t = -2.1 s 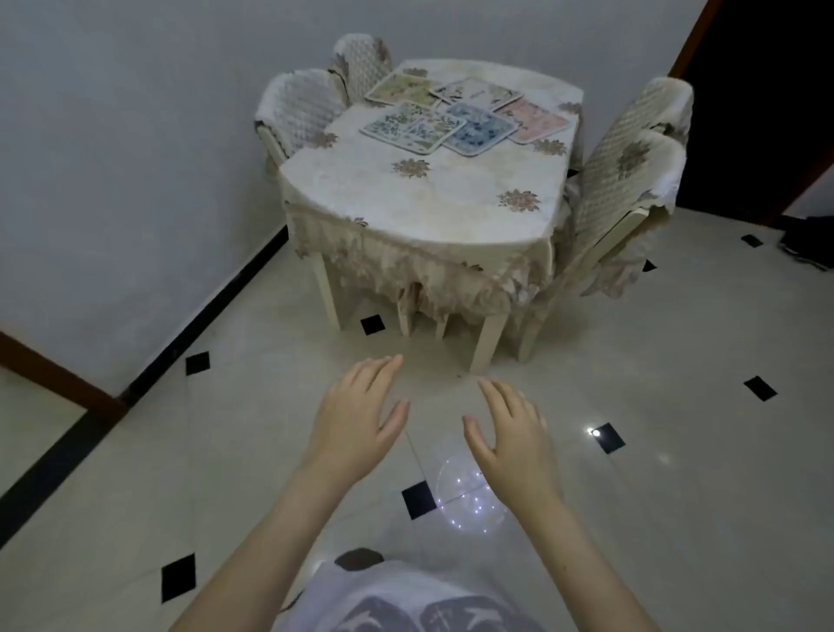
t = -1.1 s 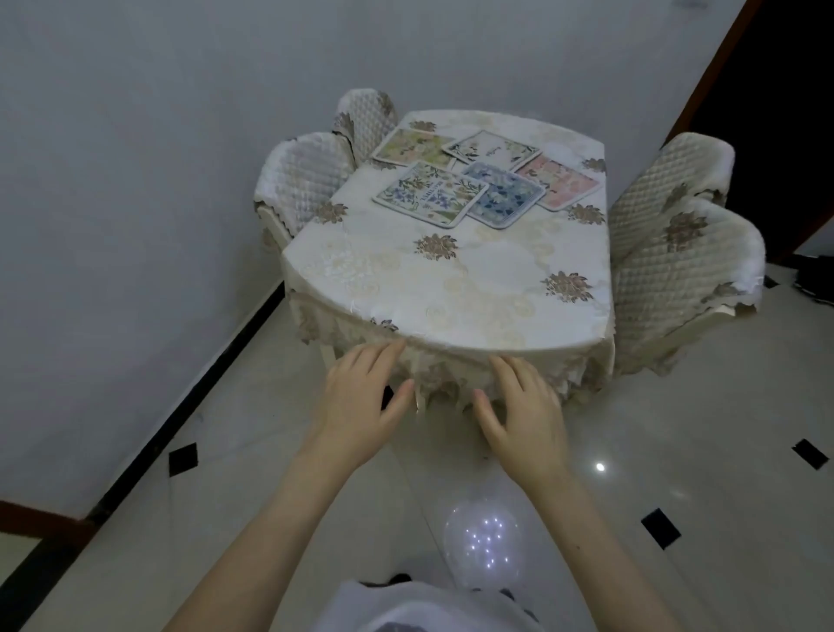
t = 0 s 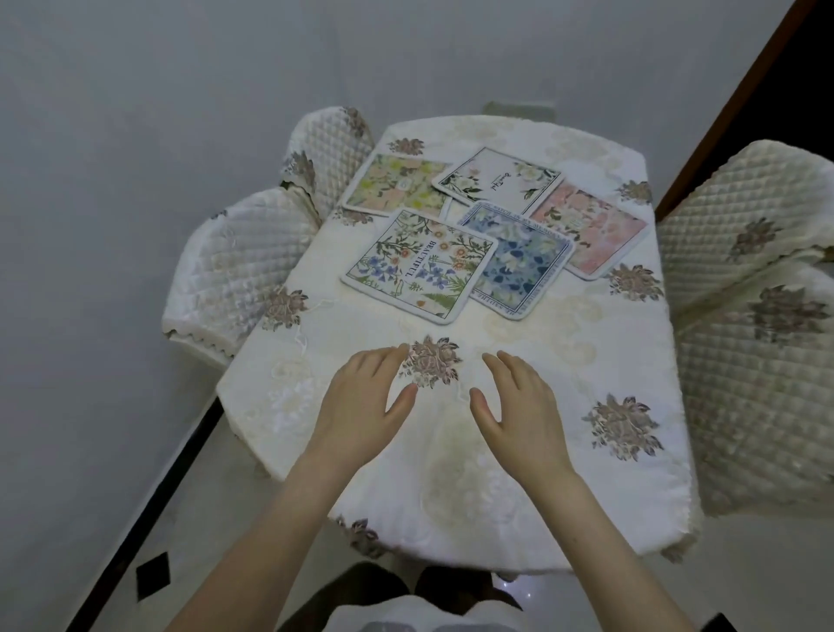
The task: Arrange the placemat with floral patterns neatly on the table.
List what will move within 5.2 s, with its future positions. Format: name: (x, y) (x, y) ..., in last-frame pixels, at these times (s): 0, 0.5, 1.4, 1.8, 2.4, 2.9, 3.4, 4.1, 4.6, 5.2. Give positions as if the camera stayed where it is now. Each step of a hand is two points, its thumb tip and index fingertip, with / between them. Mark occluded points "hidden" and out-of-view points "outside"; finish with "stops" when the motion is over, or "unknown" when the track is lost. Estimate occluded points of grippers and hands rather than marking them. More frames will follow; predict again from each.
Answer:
white wildflower placemat with BEAUTIFUL print: (421, 265) (421, 265) (418, 263) (384, 276) (349, 296) (349, 298) stops
blue floral placemat: (515, 258) (515, 258) (515, 258) (515, 258) (515, 258) (515, 258) (515, 258) (515, 258) (499, 261) (536, 305)
left hand: (411, 382)/(405, 343) (408, 302)/(408, 275) (371, 277)/(356, 263) (338, 295)/(321, 281) (300, 320)/(280, 306) (297, 319)/(280, 302) (292, 321)/(282, 304) (416, 267)/(415, 248) (454, 265)/(441, 244) (492, 320)/(477, 298)
right hand: (477, 390)/(486, 357) (458, 306)/(468, 287) (435, 295)/(453, 289) (406, 307)/(421, 302) (372, 331)/(386, 323) (369, 331)/(384, 317) (367, 339)/(374, 325) (470, 296)/(485, 286) (503, 299)/(522, 296) (561, 352)/(577, 346)

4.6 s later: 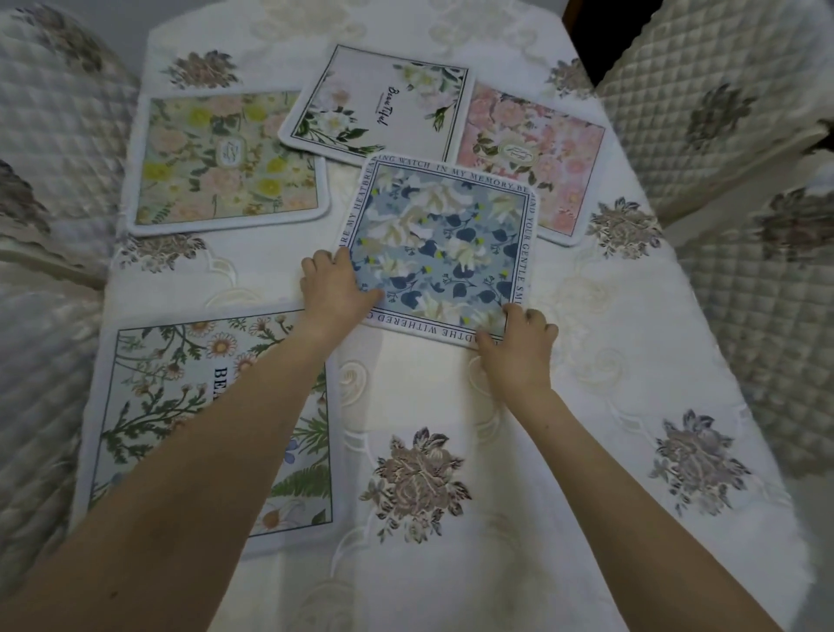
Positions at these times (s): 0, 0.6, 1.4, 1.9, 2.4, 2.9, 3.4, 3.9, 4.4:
blue floral placemat: (439, 248) (528, 307) (621, 360) (614, 359) (600, 357) stops
left hand: (384, 291)/(347, 257) (481, 371)/(442, 338) (624, 450)/(558, 405) (613, 459)/(560, 408) (766, 606)/(739, 528) outside outside outside outside
right hand: (482, 327)/(505, 308) (595, 387)/(607, 365) (737, 437)/(732, 410) (745, 446)/(739, 412) outside outside outside outside outside

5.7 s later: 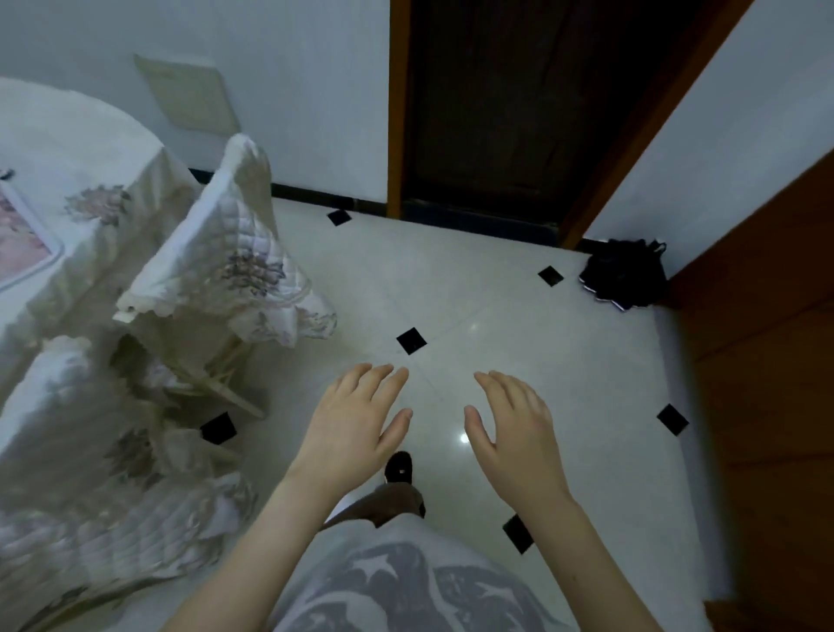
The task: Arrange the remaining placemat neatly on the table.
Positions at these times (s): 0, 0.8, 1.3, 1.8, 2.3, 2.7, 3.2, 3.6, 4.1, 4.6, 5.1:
left hand: (406, 410)/(399, 373) (410, 120)/(396, 115) (347, 48)/(328, 48) outside outside outside outside outside outside outside outside
right hand: (473, 409)/(479, 377) (447, 117)/(444, 108) (371, 39)/(362, 38) outside outside outside outside outside outside outside outside

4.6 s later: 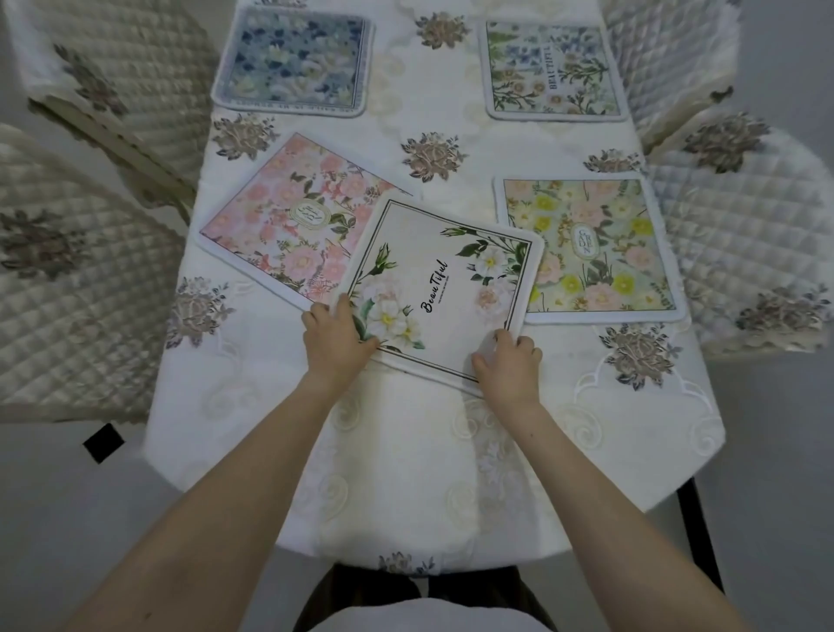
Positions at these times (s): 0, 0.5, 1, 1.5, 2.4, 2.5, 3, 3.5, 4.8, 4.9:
white placemat with corner flowers and script lettering: (438, 288) (436, 332) (448, 393) (458, 439) (461, 449) stops
pink floral placemat: (305, 218) (305, 218) (305, 218) (305, 218) (305, 218) (305, 218) (305, 218) (314, 222) (280, 280) (277, 286)
left hand: (378, 341)/(345, 303) (389, 400)/(347, 348) (409, 480)/(358, 424) (430, 544)/(373, 488) (429, 503)/(413, 458) (430, 477)/(414, 431) (347, 346)/(325, 307) (239, 242)/(225, 213) (229, 334)/(182, 303) (226, 342)/(179, 311)
right hand: (479, 355)/(497, 344) (490, 395)/(507, 371) (510, 478)/(531, 438) (535, 531)/(551, 490) (536, 479)/(536, 457) (527, 460)/(528, 439) (412, 339)/(419, 314) (315, 278)/(346, 252) (312, 339)/(331, 294) (310, 345)/(329, 299)

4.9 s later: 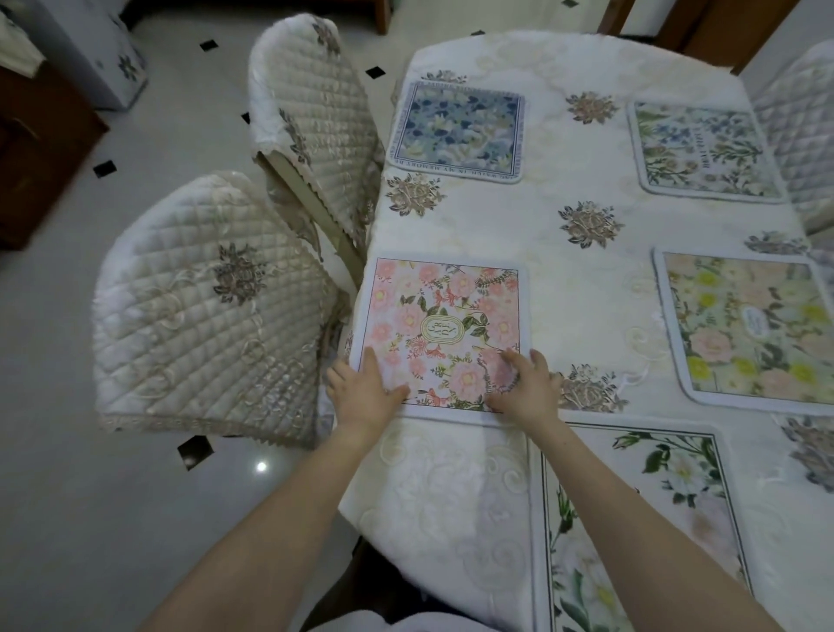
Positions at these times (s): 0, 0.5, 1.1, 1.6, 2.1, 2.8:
left hand: (408, 386)/(366, 351) (405, 393)/(370, 359) (480, 373)/(474, 339) (666, 391)/(649, 346) (721, 402)/(691, 339) (729, 401)/(697, 345)
right hand: (486, 399)/(502, 355) (488, 410)/(501, 367) (550, 395)/(571, 367) (750, 417)/(770, 391) (821, 396)/outside outside

